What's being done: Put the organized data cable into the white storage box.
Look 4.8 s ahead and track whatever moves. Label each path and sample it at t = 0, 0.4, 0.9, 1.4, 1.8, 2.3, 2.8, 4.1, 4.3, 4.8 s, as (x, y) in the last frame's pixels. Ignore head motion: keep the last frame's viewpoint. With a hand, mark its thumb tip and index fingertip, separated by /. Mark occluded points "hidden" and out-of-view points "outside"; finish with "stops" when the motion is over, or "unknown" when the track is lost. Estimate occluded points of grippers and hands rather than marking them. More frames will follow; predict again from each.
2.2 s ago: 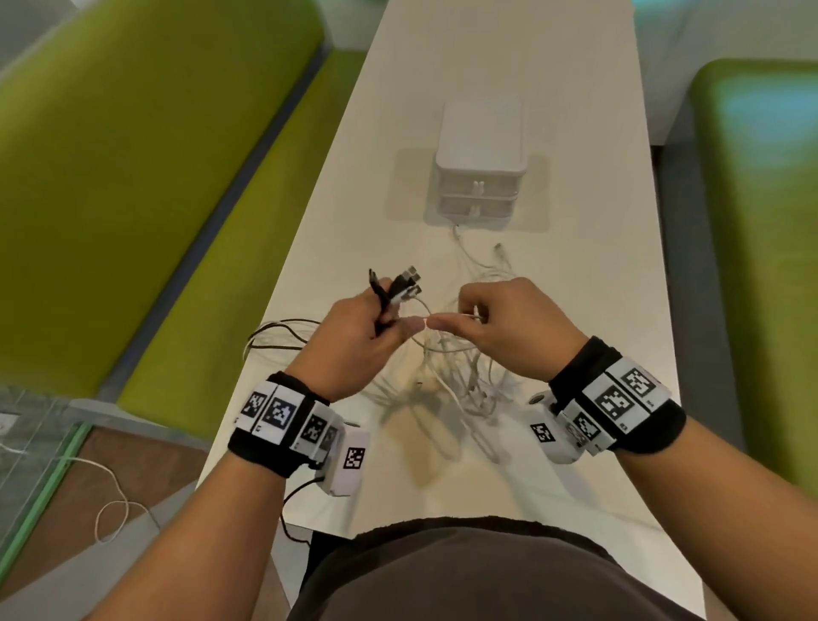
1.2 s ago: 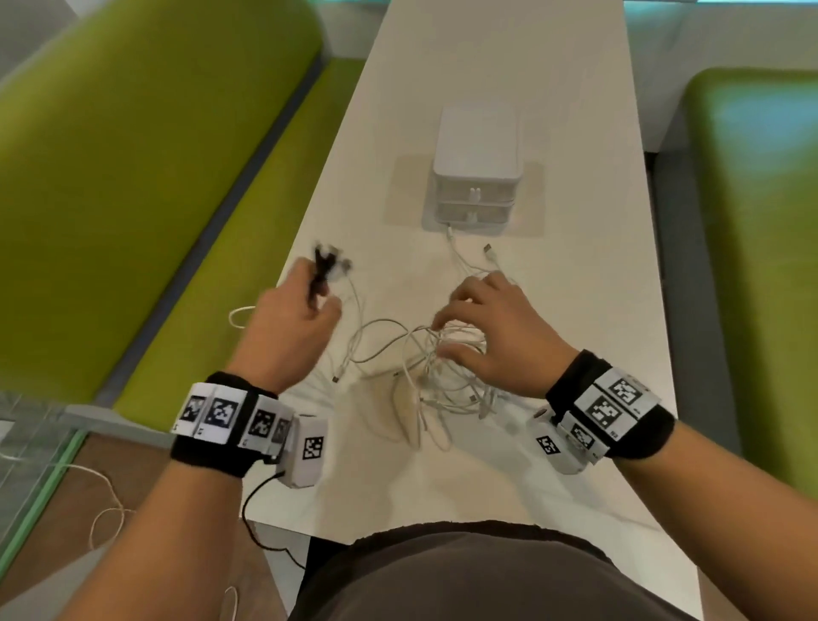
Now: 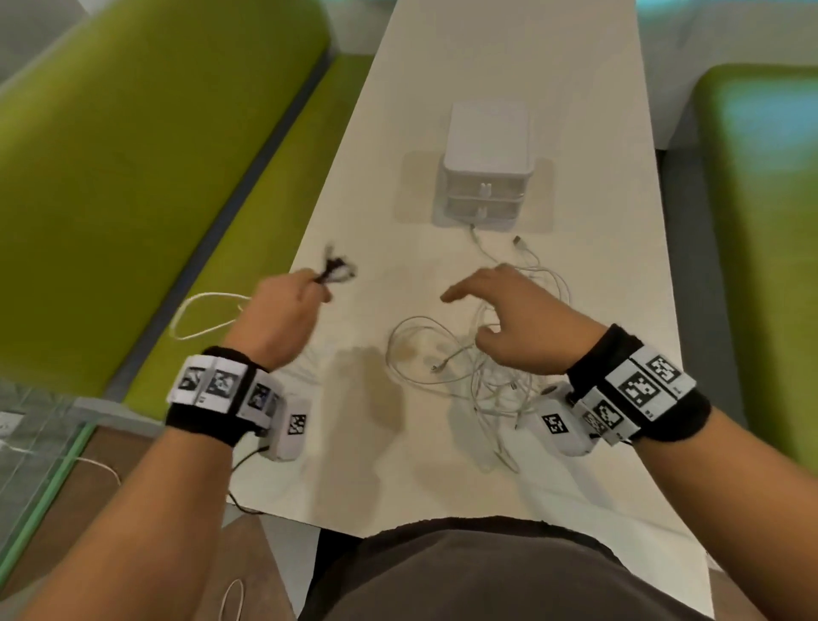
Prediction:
bundle of black and white data cables: (330, 271) (442, 330) (437, 329) (393, 338) (393, 332) (440, 324) (427, 321) (410, 297) (389, 284) (352, 266)
tangle of white cables: (483, 365) (483, 365) (483, 365) (483, 365) (483, 365) (483, 365) (483, 365) (471, 368) (469, 367) (457, 357)
left hand: (313, 283)/(326, 295) (422, 336)/(443, 332) (443, 335)/(434, 309) (227, 322)/(208, 342) (286, 343)/(278, 275) (437, 334)/(425, 336) (443, 328)/(446, 333) (414, 315)/(431, 317) (396, 303)/(410, 305) (375, 277)/(369, 290)
right hand: (482, 334)/(442, 297) (444, 349)/(419, 315) (443, 323)/(456, 331) (464, 358)/(510, 359) (455, 321)/(483, 335) (443, 340)/(440, 331) (425, 272)/(444, 304) (427, 281)/(427, 278) (412, 295)/(421, 277) (454, 332)/(418, 323)

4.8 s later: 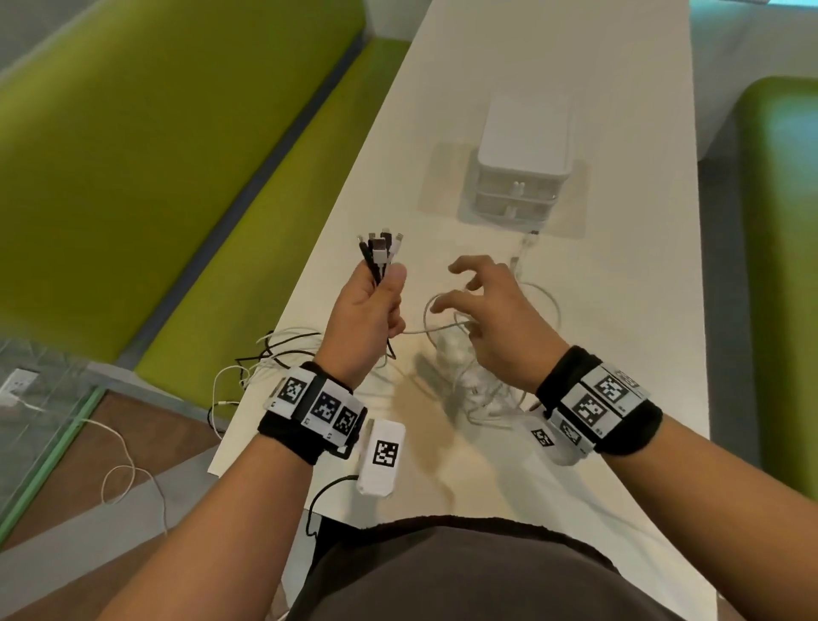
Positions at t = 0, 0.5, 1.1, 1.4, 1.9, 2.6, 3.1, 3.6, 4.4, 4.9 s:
bundle of black and white data cables: (378, 256) (423, 291) (409, 268) (376, 252) (385, 248) (335, 245) (413, 259) (374, 239) (371, 272) (436, 281)
tangle of white cables: (476, 359) (482, 361) (479, 361) (465, 320) (450, 339) (455, 335) (461, 340) (464, 338) (460, 332) (479, 362)
left hand: (401, 269)/(394, 283) (421, 335)/(409, 316) (421, 300)/(412, 294) (395, 289)/(384, 290) (398, 278)/(388, 284) (354, 268)/(337, 280) (429, 287)/(420, 289) (388, 270)/(384, 274) (388, 301)/(380, 297) (446, 314)/(443, 299)
right hand: (474, 332)/(439, 320) (478, 325)/(462, 300) (470, 280)/(486, 295) (519, 283)/(524, 281) (475, 345)/(445, 289) (535, 308)/(508, 323) (450, 336)/(459, 298) (481, 316)/(480, 294) (476, 314)/(483, 315) (462, 321)/(473, 301)

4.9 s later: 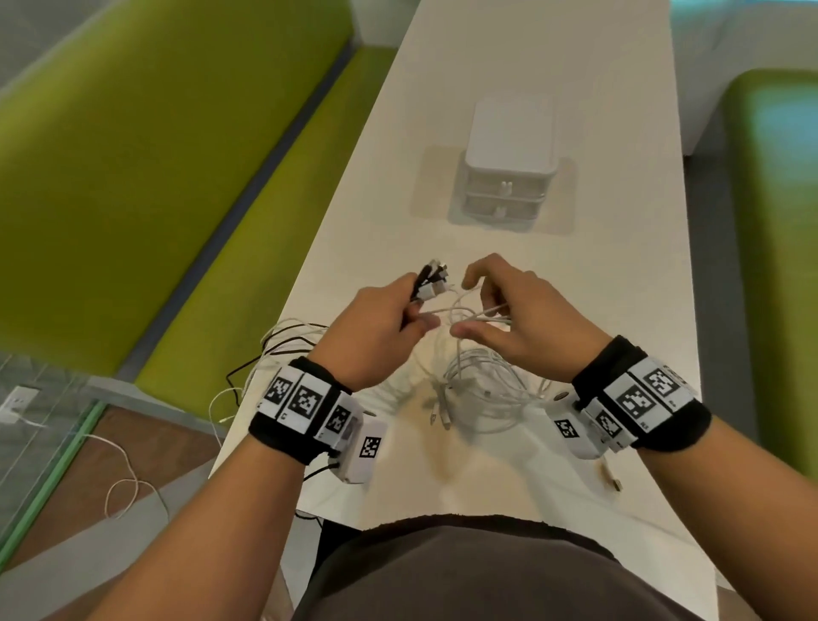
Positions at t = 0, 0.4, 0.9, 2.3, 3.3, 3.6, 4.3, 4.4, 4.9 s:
bundle of black and white data cables: (427, 282) (393, 255) (409, 256) (322, 237) (412, 256) (364, 242) (362, 244) (345, 238) (399, 258)
tangle of white cables: (470, 359) (449, 327) (457, 335) (462, 330) (447, 327) (443, 307) (453, 321) (460, 328) (469, 363)
left hand: (437, 313)/(435, 299) (403, 288)/(392, 293) (426, 282)/(430, 279) (350, 264)/(339, 282) (423, 282)/(408, 290) (370, 266)/(379, 265) (371, 271)/(356, 281) (363, 264)/(345, 274) (420, 288)/(411, 292)
right hand: (454, 319)/(463, 299) (508, 331)/(490, 343) (475, 343)/(474, 284) (470, 298)/(470, 286) (478, 351)/(465, 365) (509, 331)/(501, 307) (473, 298)/(473, 287) (479, 310)/(476, 304) (466, 331)/(459, 293)

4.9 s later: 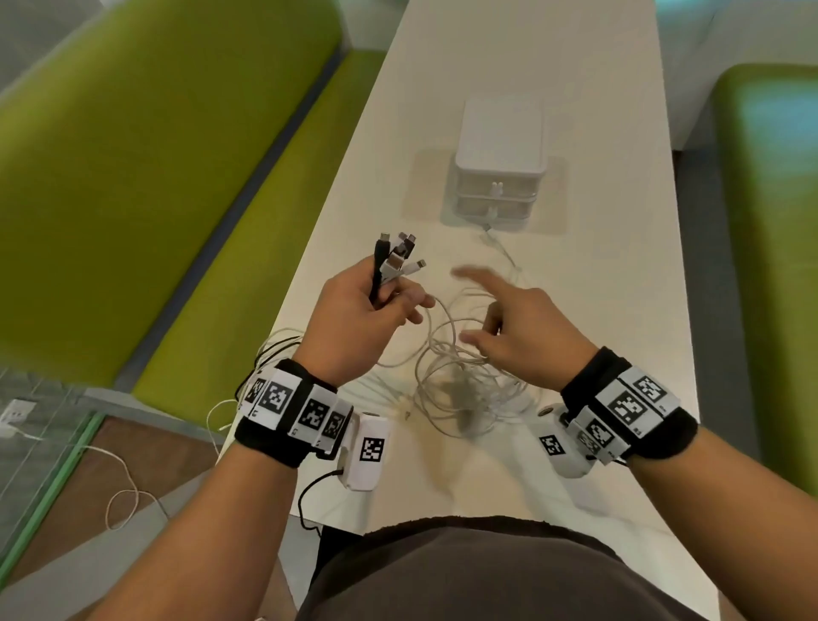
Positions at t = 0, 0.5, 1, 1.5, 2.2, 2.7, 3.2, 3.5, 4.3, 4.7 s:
bundle of black and white data cables: (390, 262) (399, 269) (416, 265) (369, 260) (402, 274) (360, 259) (323, 249) (347, 250) (365, 273) (415, 281)
tangle of white cables: (463, 365) (450, 314) (453, 331) (486, 300) (480, 353) (456, 342) (485, 309) (467, 324) (471, 367) (444, 344)
left hand: (412, 292)/(403, 296) (440, 304)/(416, 298) (446, 306)/(428, 285) (404, 292)/(385, 287) (425, 313)/(413, 307) (389, 292)/(372, 293) (355, 275)/(339, 283) (383, 278)/(366, 283) (367, 302)/(355, 285) (432, 313)/(439, 300)
right hand: (459, 333)/(452, 295) (452, 294)/(455, 296) (461, 289)/(465, 305) (538, 240)/(529, 256) (470, 305)/(464, 304) (498, 278)/(516, 272) (530, 302)/(509, 253) (491, 307)/(468, 270) (476, 309)/(491, 330) (455, 322)/(450, 292)

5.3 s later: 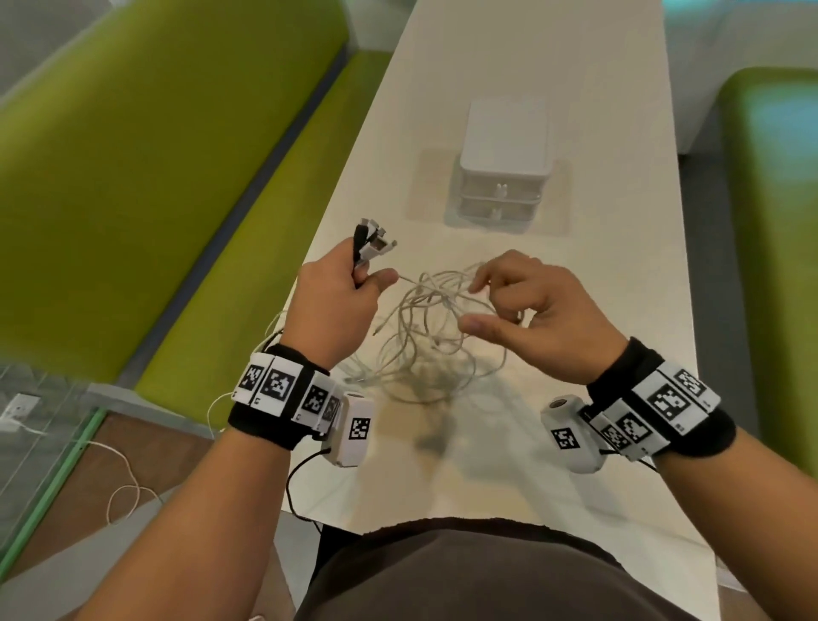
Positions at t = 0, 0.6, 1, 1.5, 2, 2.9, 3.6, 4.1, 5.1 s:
bundle of black and white data cables: (368, 246) (391, 245) (386, 245) (375, 244) (341, 230) (381, 247) (408, 256) (410, 266) (403, 268)
tangle of white cables: (432, 328) (429, 331) (444, 318) (476, 340) (472, 292) (438, 326) (449, 322) (453, 319) (464, 329)
left hand: (393, 266)/(386, 265) (397, 283)/(394, 281) (398, 275)/(388, 278) (393, 273)/(381, 262) (363, 261)/(353, 246) (400, 279)/(382, 284) (420, 286)/(414, 281) (431, 299)/(424, 292) (438, 319)/(404, 300)
right hand: (461, 323)/(521, 333) (422, 306)/(440, 305) (456, 287)/(476, 289) (470, 333)/(496, 300) (486, 305)/(481, 285) (457, 330)/(462, 329) (482, 307)/(482, 310) (467, 276)/(478, 281) (485, 276)/(487, 270)

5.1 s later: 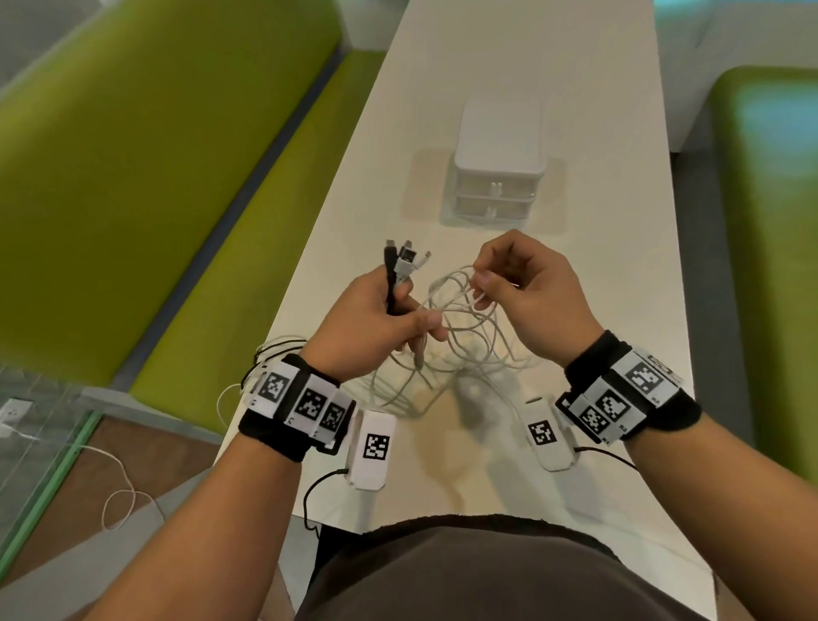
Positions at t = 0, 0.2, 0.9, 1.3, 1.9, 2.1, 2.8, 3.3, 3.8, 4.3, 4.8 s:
bundle of black and white data cables: (399, 266) (389, 259) (353, 245) (390, 257) (365, 252) (362, 243) (364, 233) (385, 254) (380, 257) (357, 257) (344, 250)
tangle of white cables: (460, 327) (443, 326) (439, 332) (438, 346) (437, 334) (442, 324) (431, 328) (440, 334) (435, 325) (432, 310) (413, 331)
left hand: (434, 317)/(400, 298) (422, 299)/(391, 292) (388, 283)/(361, 283) (406, 302)/(389, 291) (387, 297)/(365, 285) (385, 287)/(366, 279) (395, 273)/(371, 270) (413, 296)/(408, 271) (389, 283)/(386, 284) (367, 282)/(352, 294) (358, 276)/(344, 285)
right hand: (480, 274)/(482, 268) (487, 294)/(480, 269) (505, 306)/(494, 288) (467, 297)/(449, 300) (486, 264)/(483, 267) (499, 256)/(497, 265) (433, 330)/(436, 315) (467, 302)/(457, 288) (489, 271)/(480, 274) (518, 264)/(531, 238) (479, 308)/(461, 309)

